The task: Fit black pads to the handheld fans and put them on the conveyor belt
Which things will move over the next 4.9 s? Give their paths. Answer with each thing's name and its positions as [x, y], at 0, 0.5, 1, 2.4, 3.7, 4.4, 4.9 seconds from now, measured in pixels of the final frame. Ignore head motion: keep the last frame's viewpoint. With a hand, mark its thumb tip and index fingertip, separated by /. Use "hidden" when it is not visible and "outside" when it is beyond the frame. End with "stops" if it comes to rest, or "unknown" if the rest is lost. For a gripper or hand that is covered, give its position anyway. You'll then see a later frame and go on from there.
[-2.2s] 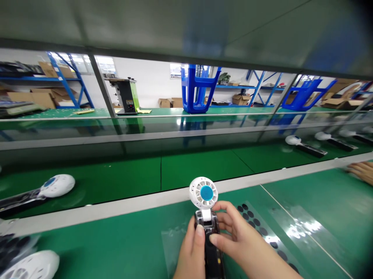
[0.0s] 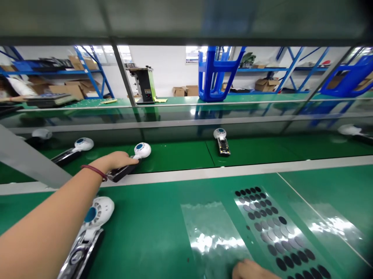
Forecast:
white and black handheld fan: [129, 162] [222, 198] [225, 198] [228, 189] [230, 191] [230, 193] [221, 158]
left hand: [141, 162]/[131, 166] [225, 184]/[220, 189] [216, 187]/[218, 185] [210, 190]/[208, 185] [215, 189]/[212, 187] [212, 190]/[212, 188] unknown

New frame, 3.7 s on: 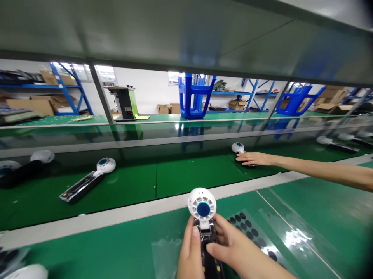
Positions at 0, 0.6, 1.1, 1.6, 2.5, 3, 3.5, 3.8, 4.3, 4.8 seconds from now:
white and black handheld fan: [207, 234] [207, 234] [200, 183] [197, 162] [208, 166] stops
white and black handheld fan: [89, 181] [89, 181] [89, 181] [111, 174] [189, 244] [184, 248] [189, 239] [190, 234] [192, 227] [193, 226]
round black pad: hidden hidden hidden hidden hidden hidden outside [199, 232] [199, 234] [200, 236]

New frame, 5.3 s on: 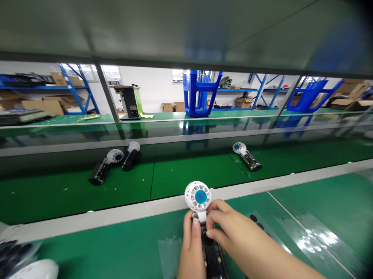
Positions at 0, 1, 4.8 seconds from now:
white and black handheld fan: [206, 230] [205, 230] [241, 156]
white and black handheld fan: [105, 167] [105, 167] [212, 216]
left hand: [193, 216]/[197, 211] [193, 216]/[197, 211] [203, 215]/[205, 211]
right hand: [214, 228]/[211, 236] [214, 236]/[211, 237] [219, 211]/[220, 216]

